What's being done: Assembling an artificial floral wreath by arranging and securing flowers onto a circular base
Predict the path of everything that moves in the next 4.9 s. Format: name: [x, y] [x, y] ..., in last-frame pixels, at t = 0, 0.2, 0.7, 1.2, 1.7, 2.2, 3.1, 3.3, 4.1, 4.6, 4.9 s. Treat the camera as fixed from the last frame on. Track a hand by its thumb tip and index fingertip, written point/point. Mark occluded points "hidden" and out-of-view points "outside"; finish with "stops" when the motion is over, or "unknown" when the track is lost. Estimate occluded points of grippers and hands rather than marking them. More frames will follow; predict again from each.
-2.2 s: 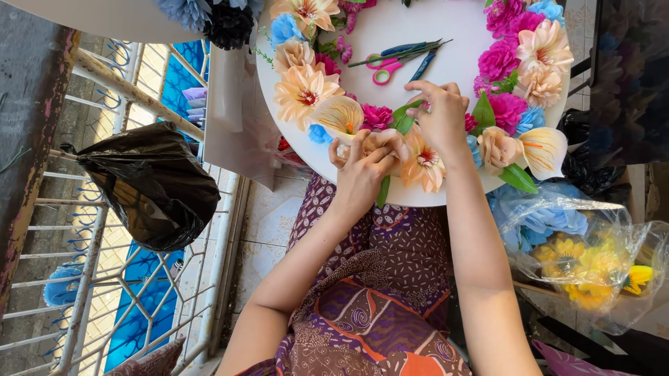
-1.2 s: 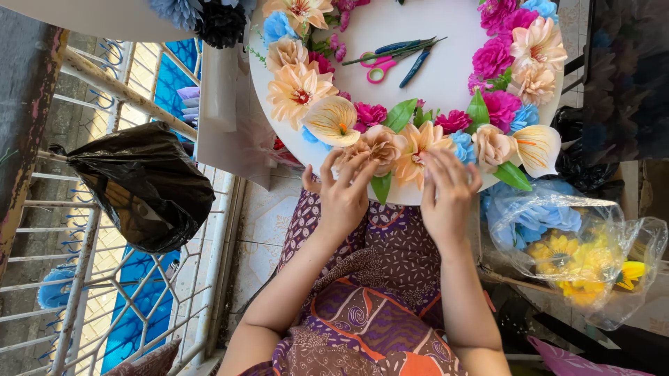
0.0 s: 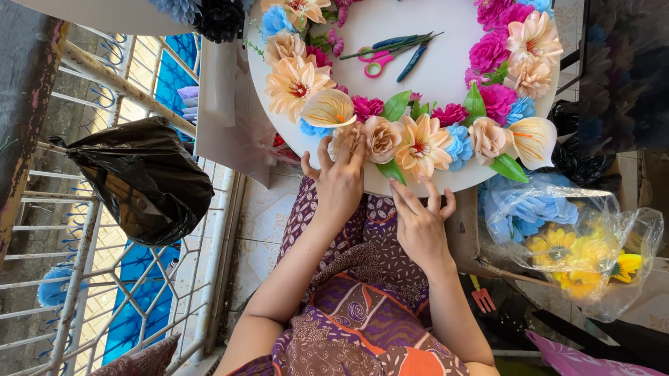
left hand: [357, 156]/[365, 138] [367, 162]/[379, 144] [374, 138]/[382, 140] [372, 140]/[382, 142] [377, 142]/[383, 147] [384, 155]/[385, 151] [377, 159]/[385, 150] [378, 162]/[392, 145] [384, 154]/[385, 159] [384, 156]/[389, 156] [382, 161]/[388, 141]
right hand: [402, 202]/[389, 182] [402, 205]/[389, 189] [402, 203]/[392, 184] [398, 202]/[392, 185] [398, 203]/[390, 187] [397, 209]/[392, 197] [412, 197]/[402, 178] [414, 194]/[406, 172] [395, 112]/[397, 74] [399, 105]/[387, 78] [406, 91]/[399, 63]

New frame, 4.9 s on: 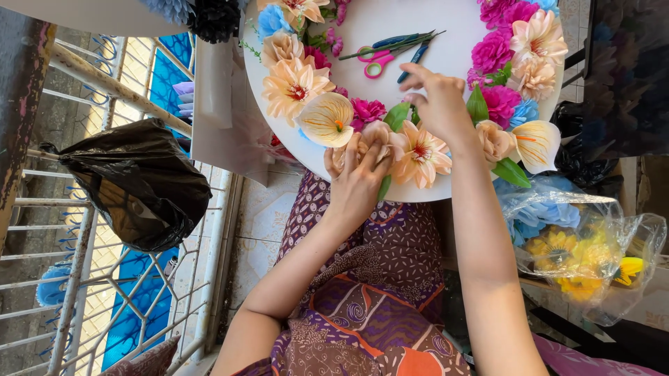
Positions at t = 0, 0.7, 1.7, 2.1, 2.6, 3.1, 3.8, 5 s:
cream anthurium flower: [326, 119] [326, 125] [331, 142] stops
left hand: [382, 169]/[388, 149] [318, 140]/[318, 127] [311, 155]/[307, 137] [314, 154]/[307, 143] [293, 98]/[295, 68] [298, 99]/[268, 55] [152, 337]/outside [307, 45]/[302, 27]
right hand: [406, 97]/[399, 67] [374, 181]/[372, 156] [367, 193]/[353, 180] [373, 200]/[370, 170] [367, 216]/[389, 164] [366, 214]/[388, 164] [389, 205]/[423, 150] [345, 55]/[337, 15]

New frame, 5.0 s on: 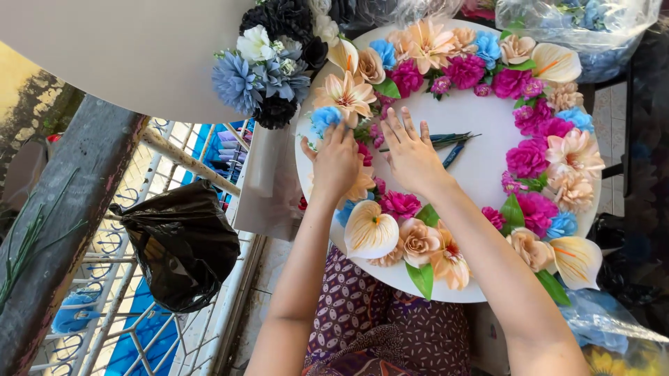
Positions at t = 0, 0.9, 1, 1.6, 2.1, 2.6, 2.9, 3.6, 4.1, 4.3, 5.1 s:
left hand: [355, 147]/[351, 130] [343, 128]/[343, 112] [339, 130]/[342, 118] [338, 138]/[340, 119] [336, 139]/[340, 117] [335, 139]/[337, 116] [335, 139]/[338, 116] [337, 140]/[342, 119] [336, 140]/[340, 120] [336, 134]/[339, 111] [341, 147]/[344, 140]
right hand: [389, 157]/[385, 123] [390, 153]/[382, 147] [390, 150]/[385, 144] [377, 141]/[373, 131] [369, 133]/[369, 132] [366, 129]/[368, 129] [364, 127]/[365, 127] [363, 127]/[364, 133] [359, 130]/[362, 130] [376, 137]/[378, 130] [367, 152]/[347, 128]

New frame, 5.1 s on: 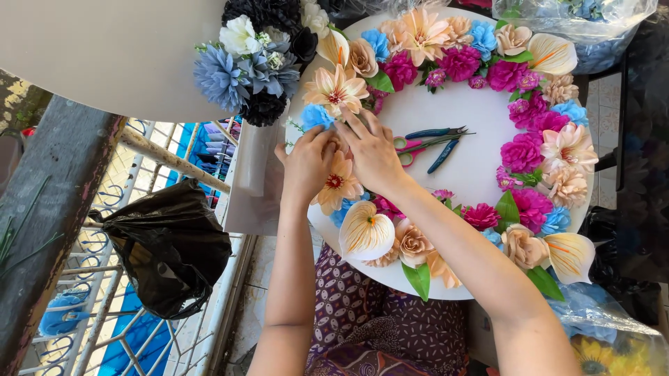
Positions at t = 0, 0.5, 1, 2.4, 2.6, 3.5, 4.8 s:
bunch of green wire stems: [429, 143] [429, 143] [429, 143] [429, 143] [429, 143] [419, 148] [562, 301]
left hand: [332, 143]/[335, 136] [330, 145]/[328, 130] [328, 145]/[326, 131] [342, 130]/[332, 112] [357, 143]/[350, 121] [388, 154]/[391, 157] [485, 349]/[481, 335]
right hand: [360, 148]/[338, 124] [367, 138]/[349, 114] [367, 139]/[347, 106] [403, 167]/[390, 142] [409, 195]/[403, 169] [467, 259]/[469, 236] [559, 312]/[572, 299]

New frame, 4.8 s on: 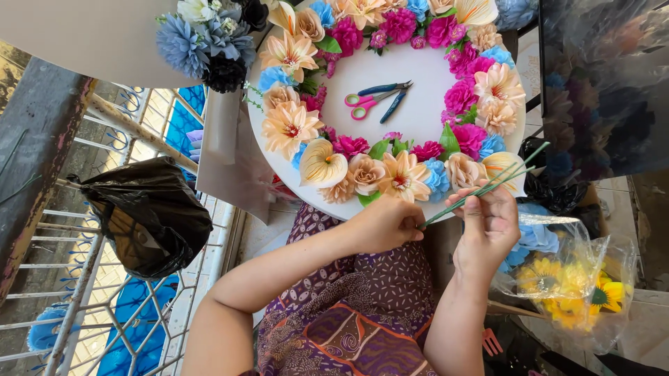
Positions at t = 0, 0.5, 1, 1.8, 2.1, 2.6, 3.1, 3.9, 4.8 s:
bunch of green wire stems: [481, 191] [478, 177] [475, 172] [459, 185] [454, 187] [454, 174] [326, 142] outside outside
blue-handled wire cutters: [393, 94] [398, 86] [393, 93] [397, 109] [398, 107] [391, 110] stops
left hand: [420, 239]/[418, 230] [392, 114]/[385, 96] [390, 114]/[376, 93] [394, 131]/[380, 113] [399, 127]/[378, 105] [425, 186]/[431, 174] [313, 188]/[314, 169] [6, 191]/outside outside
right hand: [474, 195]/[484, 184] [478, 179]/[490, 168] [472, 174]/[482, 164] [462, 184]/[472, 169] [453, 189]/[462, 172] [440, 181]/[453, 168] [319, 156]/[325, 142] [79, 149]/[81, 148] [77, 172]/[38, 153]

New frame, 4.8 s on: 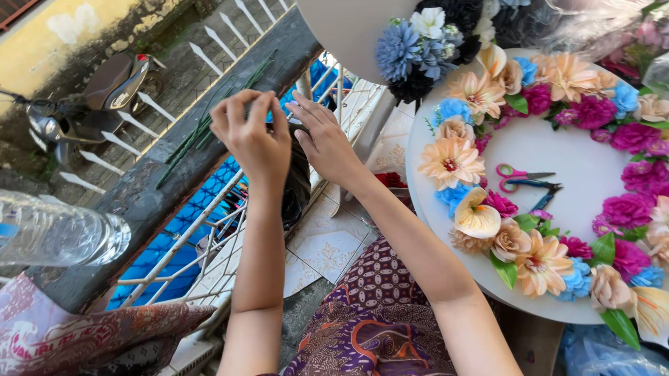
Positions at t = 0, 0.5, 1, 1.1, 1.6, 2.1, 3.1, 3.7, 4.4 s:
light blue fabric flower head: hidden hidden hidden hidden hidden outside outside [624, 332] [589, 323]
left hand: [273, 100]/[274, 95] [462, 167]/[468, 151] [586, 292]/[601, 289] [609, 328]/[627, 328] outside outside/[654, 368] outside/[662, 363] [599, 323]/[609, 299] [574, 297]/[571, 291]
right hand: [299, 132]/[285, 105] [485, 212]/[501, 186] [660, 362]/outside outside outside outside outside [595, 333]/[625, 331] [558, 321]/[609, 311]

